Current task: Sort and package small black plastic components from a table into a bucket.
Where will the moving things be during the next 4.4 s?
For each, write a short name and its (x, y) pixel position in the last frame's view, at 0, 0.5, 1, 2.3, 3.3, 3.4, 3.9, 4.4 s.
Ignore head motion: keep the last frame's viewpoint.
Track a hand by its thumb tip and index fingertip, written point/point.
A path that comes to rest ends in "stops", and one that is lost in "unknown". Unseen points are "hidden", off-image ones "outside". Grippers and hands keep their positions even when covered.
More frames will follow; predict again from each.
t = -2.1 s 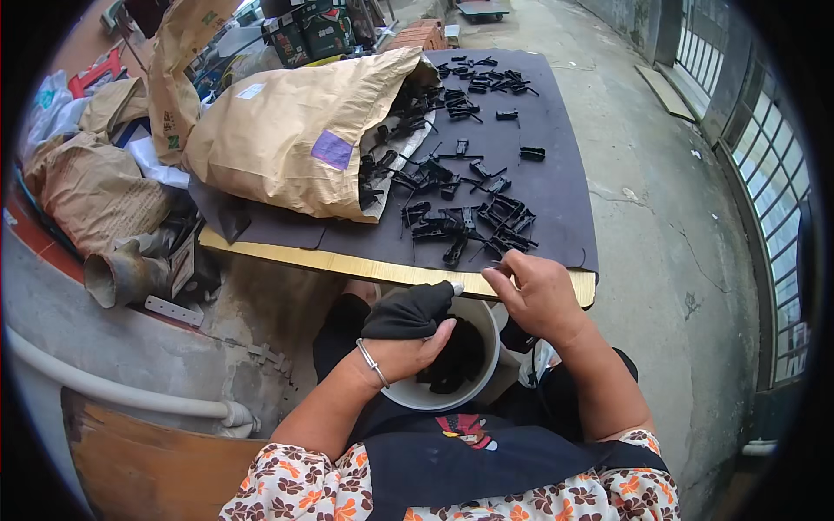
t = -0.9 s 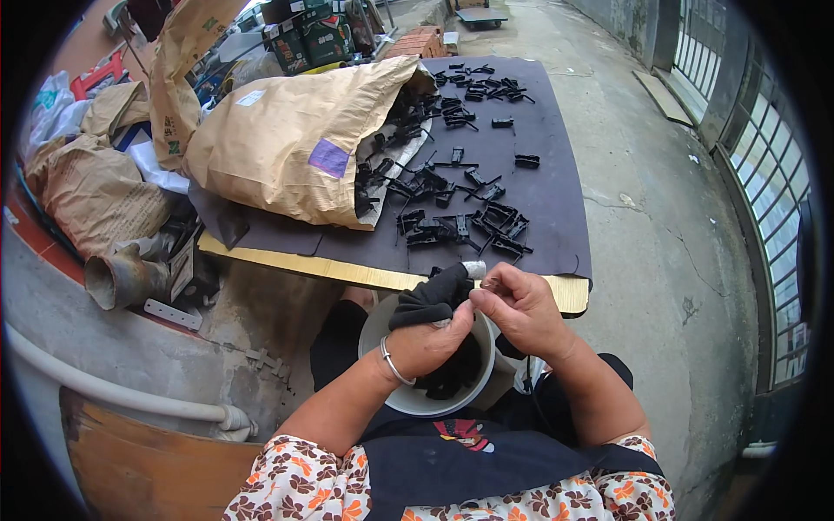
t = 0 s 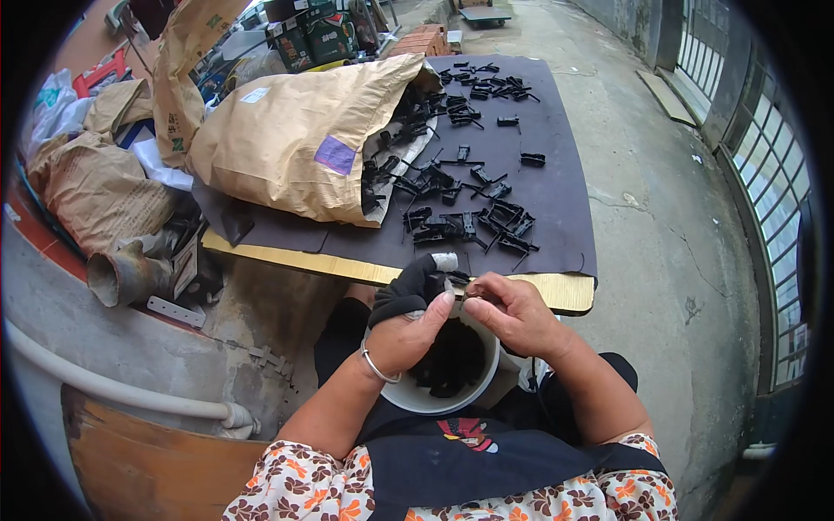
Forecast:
black plastic clip: hidden hidden hidden (487, 299) (471, 297) (470, 297) (460, 295) (449, 293)
small metal trimming blade: (469, 294) (480, 298) hidden (509, 271) (480, 291) (479, 291) (480, 298) (481, 304)
left hand: (450, 294)/(449, 265) (458, 304)/(466, 276) (460, 306)/(472, 289) (473, 305)/(486, 276) (474, 312)/(478, 273) (473, 313)/(477, 274) (467, 314)/(476, 280) (459, 307)/(464, 271)
right hand: (468, 302)/(475, 307) (470, 311)/(479, 313) (473, 300)/(483, 313) (493, 283)/(491, 285) (480, 298)/(493, 309) (477, 299)/(490, 313) (473, 301)/(480, 309) (478, 307)/(478, 304)

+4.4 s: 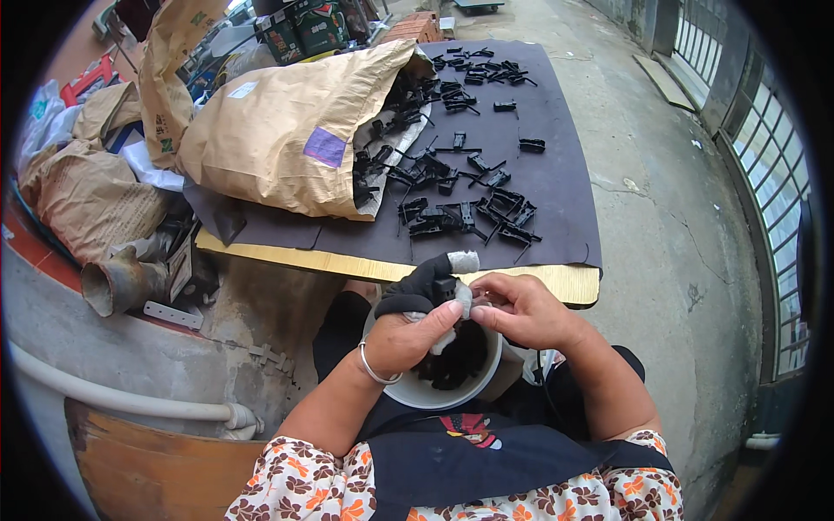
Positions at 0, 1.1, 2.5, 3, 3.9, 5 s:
black plastic clip: (516, 236) (516, 236) (516, 236) (496, 252) (477, 275) (480, 284)
small metal trimming blade: (480, 298) (482, 302) hidden (513, 263) (497, 295) (492, 273)
left hand: (457, 303)/(461, 264) (463, 313)/(474, 292) (465, 323)/(466, 308) (470, 293)/(469, 261) (478, 290)/(480, 255) (487, 296)/(487, 260)
right hand: (477, 301)/(476, 298) (479, 307)/(487, 303) (465, 314)/(473, 323) (518, 270)/(515, 250) (487, 301)/(502, 292) (490, 281)/(498, 300)

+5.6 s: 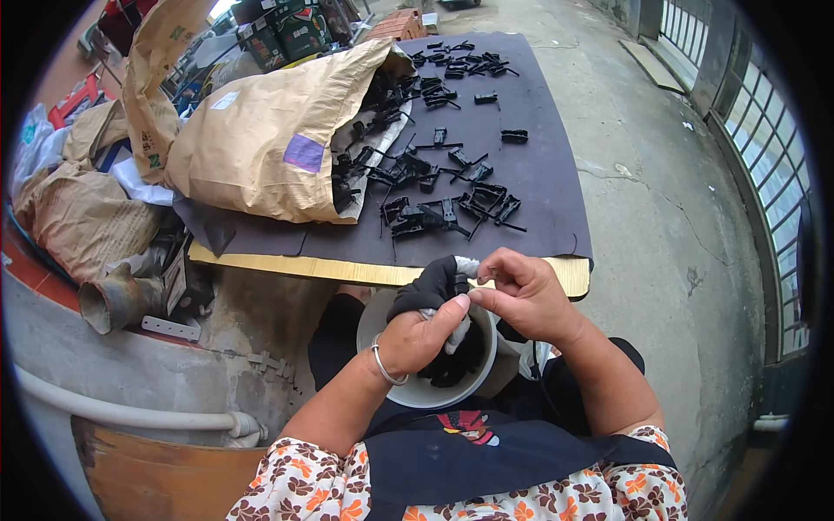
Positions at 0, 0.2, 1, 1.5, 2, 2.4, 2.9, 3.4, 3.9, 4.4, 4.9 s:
black plastic clip: (506, 210) (506, 210) (506, 210) (511, 212) (477, 267) (470, 281) (465, 280) (460, 280) (455, 280) (443, 278) (448, 291)
small metal trimming blade: (476, 283) (477, 286) (521, 233) (515, 239) (500, 255) (484, 272) (476, 274) (466, 282) (467, 275) (471, 291) hidden
left hand: (463, 301)/(472, 278) (462, 299)/(470, 278) (450, 322)/(453, 298) (470, 268)/(467, 237) (473, 281)/(469, 257) (477, 300)/(482, 273) (474, 296)/(478, 265) (459, 303)/(459, 272) (457, 295)/(456, 262) (444, 291)/(448, 260) (451, 303)/(459, 285)
right hand: (475, 295)/(482, 284) (470, 297)/(480, 293) (518, 243)/(531, 237) (522, 245)/(527, 238) (487, 301)/(488, 295) (478, 279)/(497, 280) (473, 283)/(485, 292) (463, 293)/(469, 305) (464, 284)/(471, 302) (470, 299)/(471, 293) (465, 296)/(473, 308)

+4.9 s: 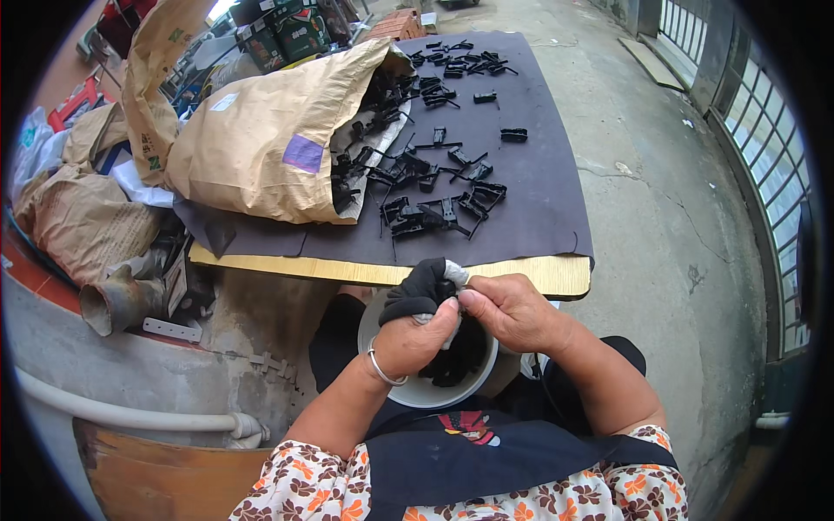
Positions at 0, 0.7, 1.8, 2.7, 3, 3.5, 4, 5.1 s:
black plastic clip: (431, 216) (431, 216) (436, 276) (431, 281) (434, 284) (414, 284) (391, 285) (422, 300)
small metal trimming blade: hidden hidden hidden (445, 282) (447, 279) (440, 294) (433, 307) hidden
left hand: (449, 302)/(458, 284) (431, 315)/(435, 292) (437, 296)/(435, 262) (438, 295)/(436, 266) (440, 299)/(439, 270) (432, 304)/(431, 273) (399, 301)/(400, 266) (425, 312)/(430, 291)
right hand: (464, 296)/(472, 307) (431, 303)/(438, 318) (445, 311)/(455, 302) (446, 291)/(458, 291) (446, 290)/(459, 297) (435, 297)/(447, 306) (434, 315)/(439, 306) (438, 305)/(447, 311)

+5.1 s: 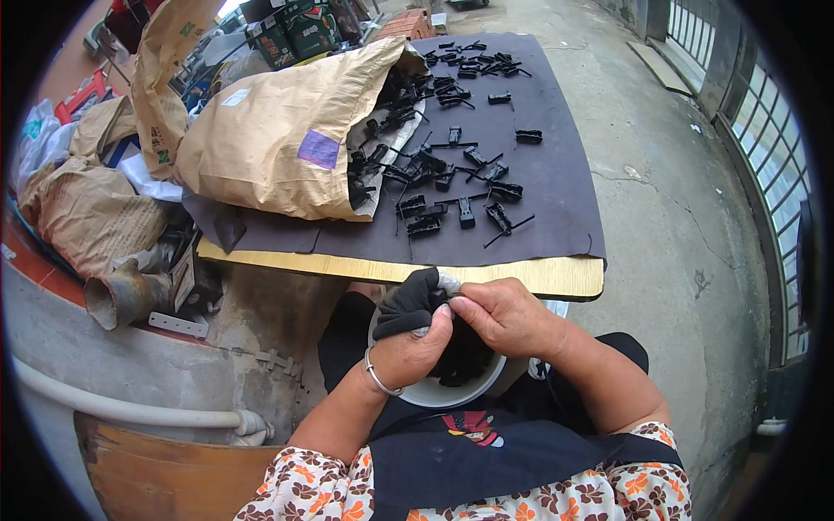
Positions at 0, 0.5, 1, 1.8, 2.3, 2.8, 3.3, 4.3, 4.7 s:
black plastic clip: (499, 219) (499, 219) (508, 216) (470, 321) (465, 292) (455, 283) (458, 285) stops
left hand: (442, 309)/(447, 288) (448, 315)/(453, 293) (449, 307)/(448, 278) (479, 312)/(485, 286) (475, 315)/(475, 275) (461, 303)/(459, 272) (462, 301)/(463, 269) (469, 306)/(469, 275) (466, 307)/(467, 275)
right hand: (456, 302)/(464, 308) (449, 301)/(454, 317) (522, 235)/(526, 232) (468, 318)/(477, 312) (466, 295)/(495, 288) (471, 298)/(486, 294) (472, 294)/(485, 299) (474, 303)/(485, 300) (472, 304)/(483, 301)

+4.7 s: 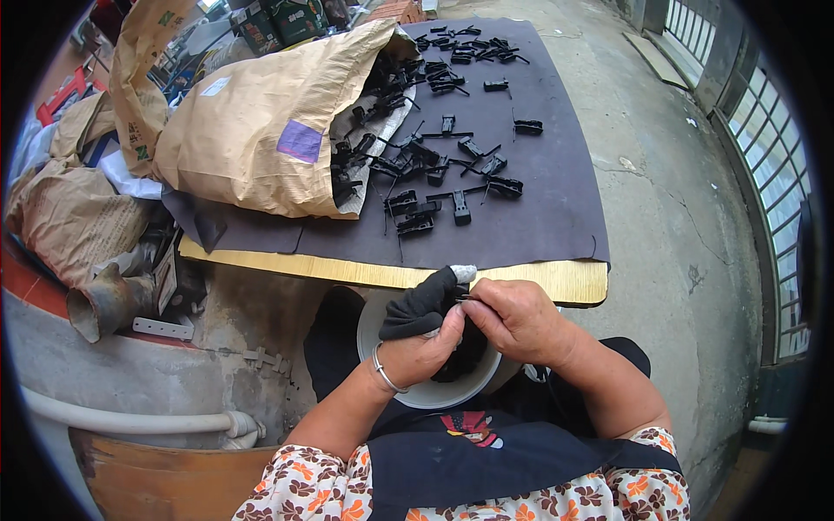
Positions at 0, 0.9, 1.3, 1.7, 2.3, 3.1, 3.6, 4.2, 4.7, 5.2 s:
small metal trimming blade: (467, 297) (464, 301) (466, 300) (466, 301) (465, 307) (466, 293) (469, 289) (470, 288) (488, 311) hidden
left hand: (460, 311)/(461, 276) (460, 311)/(461, 276) (459, 309)/(459, 274) (461, 311)/(461, 275) (462, 311)/(467, 275) (462, 305)/(460, 266) (463, 305)/(459, 267) (460, 303)/(454, 266) (446, 302)/(449, 267) (458, 313)/(465, 297)

